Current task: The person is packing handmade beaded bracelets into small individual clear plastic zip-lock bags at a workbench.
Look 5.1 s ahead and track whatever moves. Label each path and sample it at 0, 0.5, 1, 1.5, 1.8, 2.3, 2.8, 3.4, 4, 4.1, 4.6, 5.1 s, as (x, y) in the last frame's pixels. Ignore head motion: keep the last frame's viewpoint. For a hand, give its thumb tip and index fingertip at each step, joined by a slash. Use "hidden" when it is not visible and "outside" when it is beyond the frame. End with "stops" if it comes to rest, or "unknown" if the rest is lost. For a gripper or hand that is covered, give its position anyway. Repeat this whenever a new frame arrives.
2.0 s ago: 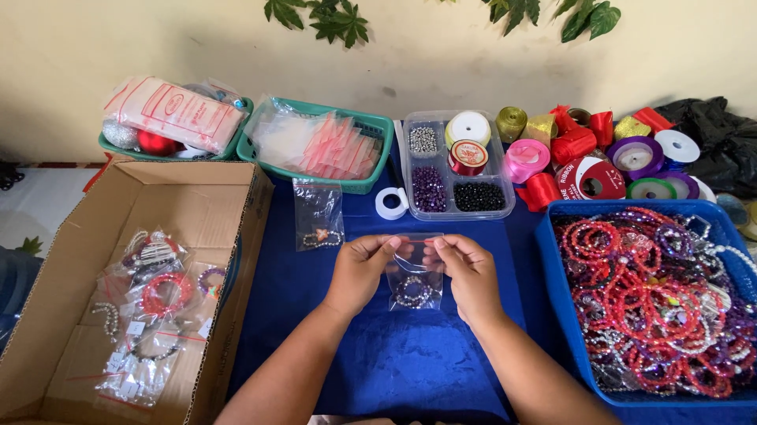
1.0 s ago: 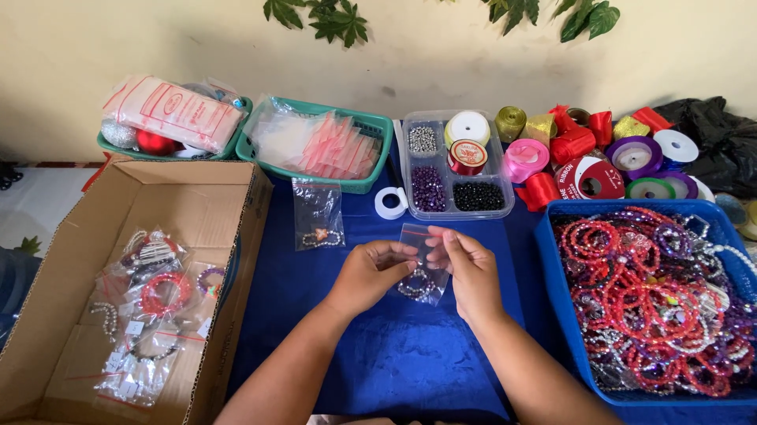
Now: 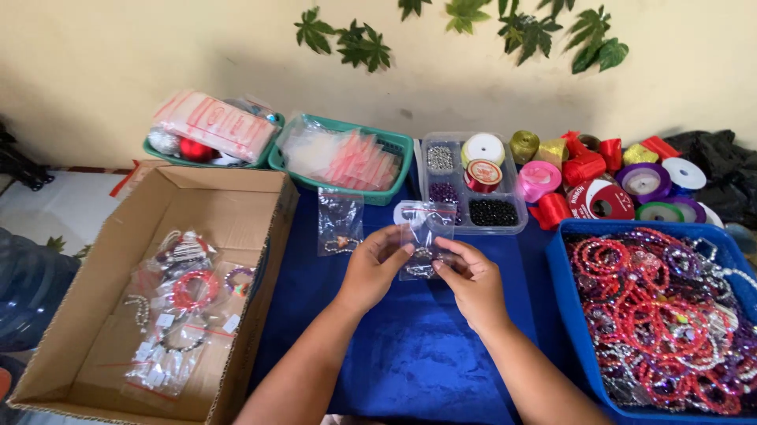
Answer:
clear zip bag with silver and black bracelet: (425, 242) (364, 224) (357, 225) (355, 228) stops
small clear zip bag: hidden hidden hidden hidden (340, 174) (347, 176) (418, 243) (431, 249) (421, 263) (423, 262) (420, 265) (423, 257)
left hand: (410, 249)/(410, 230) (315, 212)/(320, 200) (335, 215)/(341, 205) (340, 219)/(347, 209) (334, 216)/(343, 206) (361, 223)/(352, 210) (424, 264)/(407, 235) (428, 257)/(427, 245) (420, 252)/(413, 245) (421, 250)/(414, 244) (420, 252)/(420, 249) (404, 246)/(406, 241)
right hand: (435, 267)/(437, 242) (377, 248)/(378, 228) (358, 233)/(370, 228) (349, 165)/(332, 156) (344, 165)/(335, 162) (354, 175)/(351, 167) (425, 239)/(434, 238) (446, 250)/(450, 239) (443, 254)/(443, 250) (445, 252)/(441, 246) (440, 263)/(431, 258) (459, 248)/(448, 235)

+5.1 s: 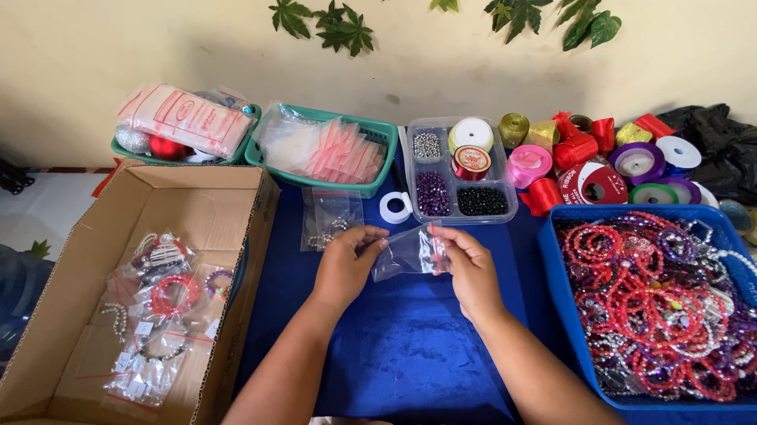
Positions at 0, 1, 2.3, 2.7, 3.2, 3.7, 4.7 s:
small clear zip bag: (406, 254) (404, 256) (412, 260) (411, 261) (412, 262) (410, 257) (402, 269)
thin red beaded bracelet: (591, 244) (591, 244) (572, 247) (575, 244) (582, 225) (443, 256) (409, 242)
small coiled red beaded bracelet: hidden hidden hidden (583, 249) (594, 227) (450, 256) (419, 239)
left hand: (385, 244)/(386, 238) (417, 282)/(402, 218) (421, 284)/(412, 231) (421, 284)/(413, 233) (419, 285)/(408, 228) (421, 287)/(402, 223) (408, 246)/(402, 241)
right hand: (443, 243)/(431, 230) (422, 251)/(425, 243) (575, 253)/(579, 249) (597, 276)/(592, 250) (587, 230)/(588, 221) (456, 256)/(460, 243) (425, 250)/(426, 231)

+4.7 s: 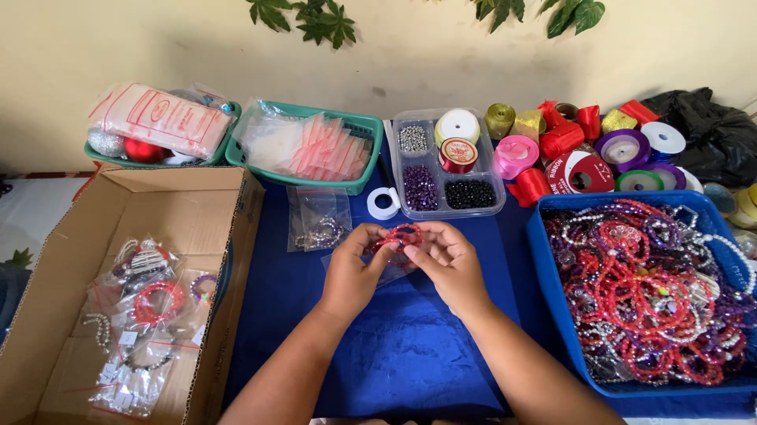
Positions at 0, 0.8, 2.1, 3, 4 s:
small clear zip bag: (388, 269) (385, 275) (383, 270) (392, 272) (406, 265)
thin red beaded bracelet: (396, 240) (427, 237) (418, 232) (409, 249) (409, 258)
small coiled red beaded bracelet: (405, 237) (431, 230) (439, 238) (437, 247) hidden
right hand: (412, 248)/(412, 229) (439, 226)/(439, 218) (445, 227)/(442, 218) (435, 233)/(430, 223) (427, 236)/(429, 221)

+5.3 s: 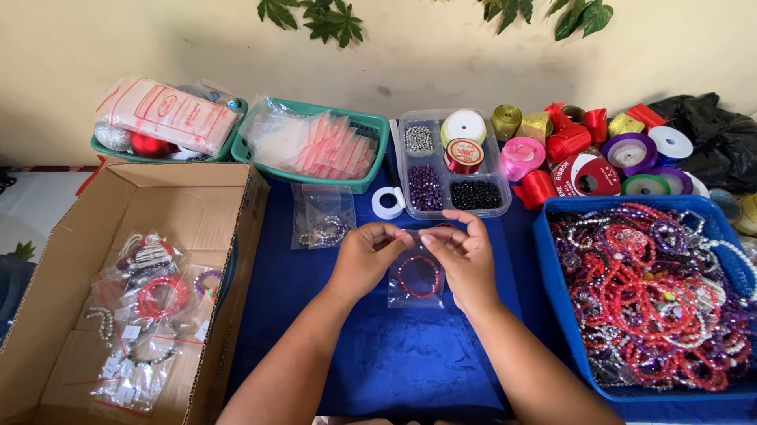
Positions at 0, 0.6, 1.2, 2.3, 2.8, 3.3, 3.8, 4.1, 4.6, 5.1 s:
small clear zip bag: (416, 270) (410, 273) (405, 267) (408, 266) (407, 262) (416, 249) (337, 218) (317, 214) (293, 226) (291, 226)
thin red beaded bracelet: (418, 276) (411, 279) (405, 273) (407, 272) (407, 268) (412, 262) (323, 235) (307, 231) hidden hidden
left hand: (406, 241)/(406, 239) (409, 239)/(410, 240) (407, 237)/(407, 233) (411, 240)/(412, 239) (399, 231)/(407, 232) (412, 259)/(410, 231) (320, 221)/(318, 197) (293, 218)/(275, 194) (319, 209)/(321, 197) (321, 204)/(322, 200)
right hand: (428, 240)/(443, 213) (423, 239)/(443, 224) (430, 239)/(441, 221) (426, 239)/(447, 213) (437, 231)/(449, 210) (444, 229)/(442, 220) (431, 246)/(438, 227) (429, 246)/(438, 227) (406, 255)/(410, 241) (322, 158)/(326, 151)

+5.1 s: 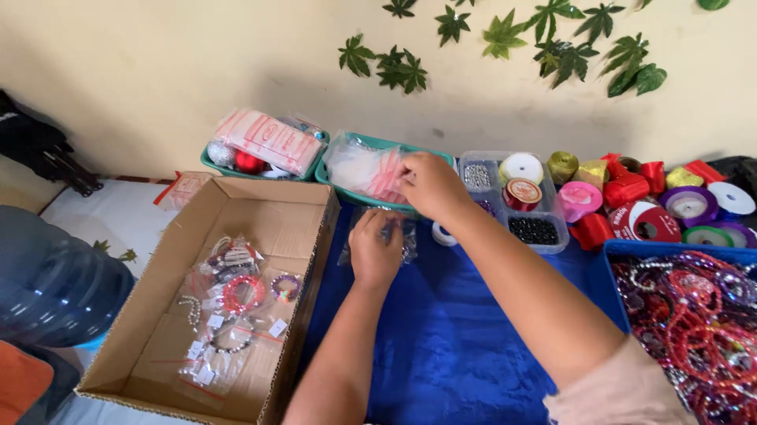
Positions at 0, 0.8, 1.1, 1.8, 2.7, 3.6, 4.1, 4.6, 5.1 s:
small clear zip bag: hidden (385, 190) (384, 192) (469, 265) (464, 263) (469, 256) (465, 261) (458, 273) (464, 277)
left hand: (396, 222)/(397, 218) (394, 225)/(396, 219) (397, 223)/(387, 202) (466, 264)/(461, 260) (469, 262)/(460, 253) (456, 254)/(453, 247) (452, 251)/(455, 239) (460, 257)/(458, 255) (469, 265)/(461, 254)
right hand: (398, 182)/(401, 177) (391, 170)/(387, 170) (387, 171)/(384, 168) (485, 263)/(486, 253) (472, 268)/(474, 267) (495, 259)/(486, 252) (489, 255)/(488, 250) (493, 254)/(496, 245) (511, 264)/(520, 260)

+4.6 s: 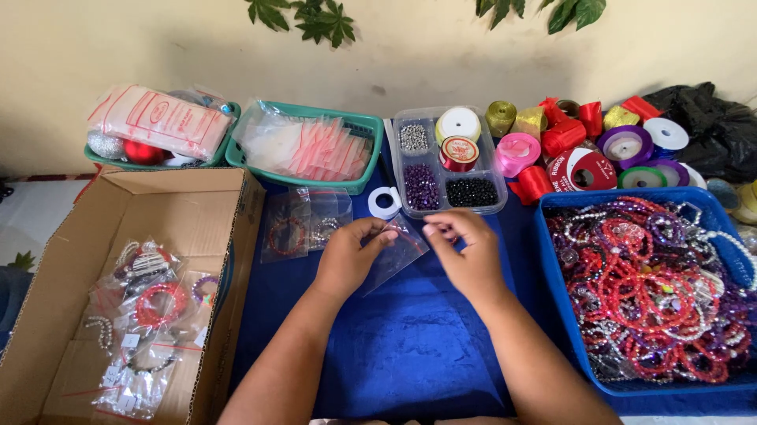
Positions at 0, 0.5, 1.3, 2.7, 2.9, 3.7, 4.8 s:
small coiled red beaded bracelet: (438, 237) (441, 237) (419, 235) (409, 267) (412, 270) (409, 275) (398, 275)
small clear zip bag: (394, 253) (399, 258) (398, 256) (410, 253) (413, 254) (409, 263) (401, 260)
left hand: (393, 236)/(393, 232) (402, 244)/(395, 232) (402, 243)/(392, 229) (386, 223)/(393, 226) (389, 226)/(396, 228) (401, 236)/(403, 231) (393, 231)/(396, 231)
right hand: (425, 230)/(427, 220) (451, 234)/(461, 229) (430, 231)/(434, 220) (429, 226)/(424, 222) (426, 228)/(421, 224) (414, 235)/(410, 232) (422, 229)/(414, 225)

